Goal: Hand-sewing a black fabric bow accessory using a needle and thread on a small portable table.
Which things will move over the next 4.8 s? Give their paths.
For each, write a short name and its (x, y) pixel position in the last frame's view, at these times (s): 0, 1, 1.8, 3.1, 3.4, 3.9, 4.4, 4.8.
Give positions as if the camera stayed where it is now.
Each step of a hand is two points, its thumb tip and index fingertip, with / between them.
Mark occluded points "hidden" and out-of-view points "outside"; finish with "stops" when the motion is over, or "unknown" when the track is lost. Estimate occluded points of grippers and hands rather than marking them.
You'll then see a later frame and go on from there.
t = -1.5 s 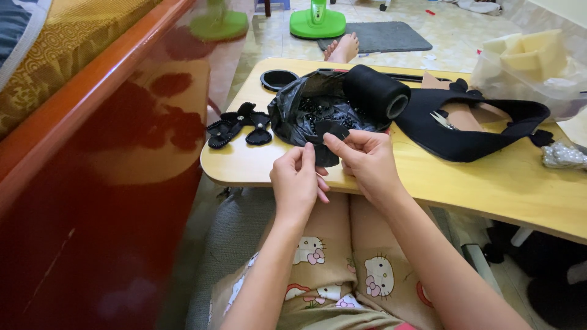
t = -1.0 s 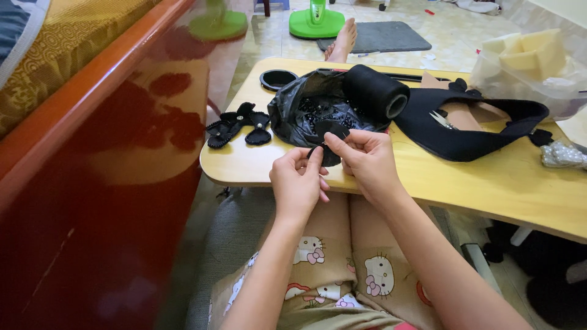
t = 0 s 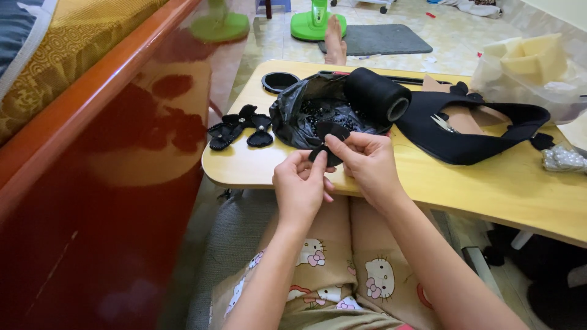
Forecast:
black fabric bow with rhinestone center: (327, 144) (334, 137) (329, 139) (312, 156) (315, 156) (320, 159) (314, 156) (323, 160)
sewing needle with black thread: hidden hidden hidden (336, 139) (326, 138) (321, 143) (327, 136) (326, 137)
left hand: (322, 154)/(324, 157) (330, 154)/(334, 163) (317, 130)/(320, 134) (305, 146)/(307, 149) (307, 150)/(309, 153) (317, 154)/(320, 157) (304, 152)/(308, 155) (319, 157)/(321, 160)
right hand: (333, 137)/(336, 151) (338, 129)/(341, 146) (334, 133)/(335, 146) (341, 127)/(337, 145) (330, 135)/(333, 136) (324, 143)/(326, 147) (331, 135)/(330, 142) (323, 146)/(328, 145)

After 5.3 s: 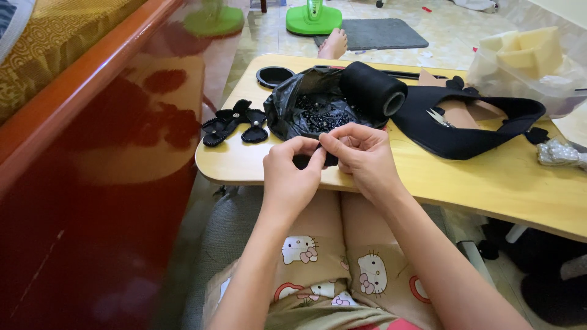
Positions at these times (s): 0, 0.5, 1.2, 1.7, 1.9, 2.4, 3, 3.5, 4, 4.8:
left hand: (320, 153)/(324, 149) (319, 158)/(325, 155) (323, 158)/(330, 162) (322, 159)/(328, 161) (322, 158)/(328, 157) (320, 157)/(328, 153) (318, 157)/(324, 153) (310, 153)/(316, 151) stops

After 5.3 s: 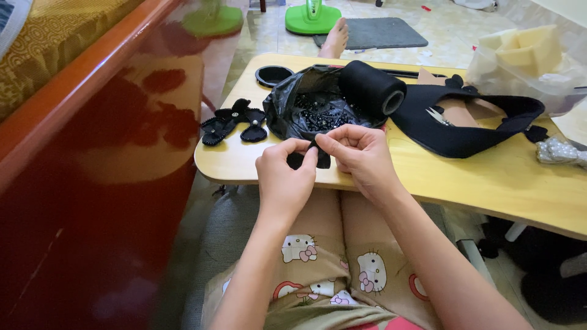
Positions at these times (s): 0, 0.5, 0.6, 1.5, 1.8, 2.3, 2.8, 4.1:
black fabric bow with rhinestone center: (315, 155) (313, 155) (312, 154) (325, 157) (334, 164) stops
sewing needle with black thread: hidden hidden hidden (358, 129) (347, 139) (341, 148) (342, 148) (334, 142)
left hand: (310, 152)/(315, 149) (306, 148)/(312, 147) (302, 145)/(310, 145) (319, 140)/(325, 137) (331, 149)/(336, 147) (334, 155)/(338, 151) (334, 156)/(340, 152) (328, 152)/(333, 149)
right hand: (321, 138)/(325, 140) (319, 139)/(322, 139) (318, 141)/(321, 142) (374, 118)/(359, 121) (355, 135)/(352, 133) (347, 141)/(345, 144) (347, 144)/(346, 146) (344, 144)/(338, 129)

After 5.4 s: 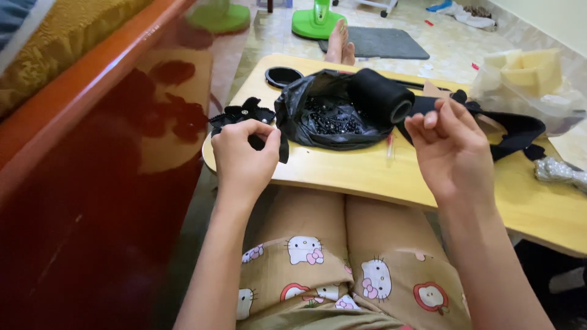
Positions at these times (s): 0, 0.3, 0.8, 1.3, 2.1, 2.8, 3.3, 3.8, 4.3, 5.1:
black fabric bow with rhinestone center: (273, 146) (270, 142) (264, 147) (249, 152) (268, 158) (249, 163) stops
sewing needle with black thread: (449, 98) (446, 105) (480, 109) (505, 118) (407, 127) (334, 97) (340, 82) (343, 78) (334, 89) (334, 82)
left hand: (271, 135)/(272, 137) (268, 133)/(267, 137) (262, 139)/(261, 144) (243, 141)/(242, 142) (255, 135)/(252, 122) (311, 97)/(318, 98) (326, 90)/(327, 89) (330, 87)/(330, 84) (325, 86)/(324, 88) (323, 83)/(321, 82)
right hand: (451, 105)/(442, 104) (445, 118)/(440, 116) (483, 117)/(478, 116) (502, 123)/(498, 123) (421, 124)/(413, 122) (341, 106)/(340, 102) (349, 90)/(344, 86) (352, 86)/(349, 78) (345, 95)/(341, 90) (343, 87)/(334, 80)

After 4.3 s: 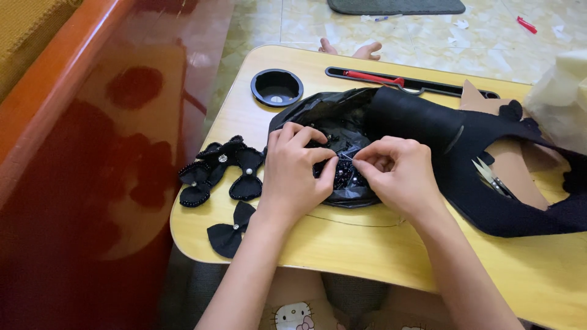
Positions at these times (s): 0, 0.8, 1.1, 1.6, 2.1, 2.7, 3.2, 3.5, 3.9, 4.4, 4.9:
sewing needle with black thread: (348, 157) (349, 141) (347, 148) (344, 179) (344, 186) (344, 187) (341, 187) (342, 186) (350, 189) (345, 186) (350, 182)
left hand: (335, 159)/(334, 159) (334, 146)/(331, 146) (338, 152)/(338, 152) (336, 182)/(334, 182) (337, 190)/(334, 187) stops
right hand: (363, 166)/(357, 160) (361, 148)/(349, 139) (361, 156)/(357, 149) (358, 188)/(352, 183) (357, 192)/(350, 188) (358, 195)/(354, 191) (353, 193)/(347, 185) (354, 191)/(349, 188) (363, 197)/(360, 194) (358, 192)/(350, 187) (362, 183)/(359, 182)

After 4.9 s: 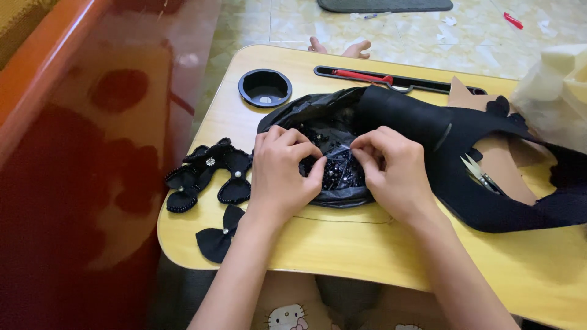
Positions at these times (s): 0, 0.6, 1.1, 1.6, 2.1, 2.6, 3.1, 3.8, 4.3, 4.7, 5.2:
sewing needle with black thread: (341, 151) (339, 152) (341, 153) (340, 152) (340, 153) (340, 154) (382, 132) (486, 151) (482, 160) (490, 142) (387, 187)
left hand: (321, 160)/(319, 160) (322, 160)/(319, 161) (322, 160)/(319, 160) (322, 160)/(319, 160) (322, 161)/(319, 161) (326, 161)/(322, 161) (367, 121)/(382, 116) (466, 163)/(464, 163) (304, 173)/(293, 177) (345, 173)/(331, 172) (370, 192)/(361, 200)
right hand: (355, 152)/(352, 151) (354, 153)/(351, 153) (357, 151)/(354, 152) (355, 151)/(352, 152) (356, 151)/(352, 152) (356, 152)/(349, 149) (389, 133)/(380, 123) (512, 136)/(512, 138) (511, 142)/(505, 145) (464, 144)/(482, 114) (401, 186)/(386, 178)

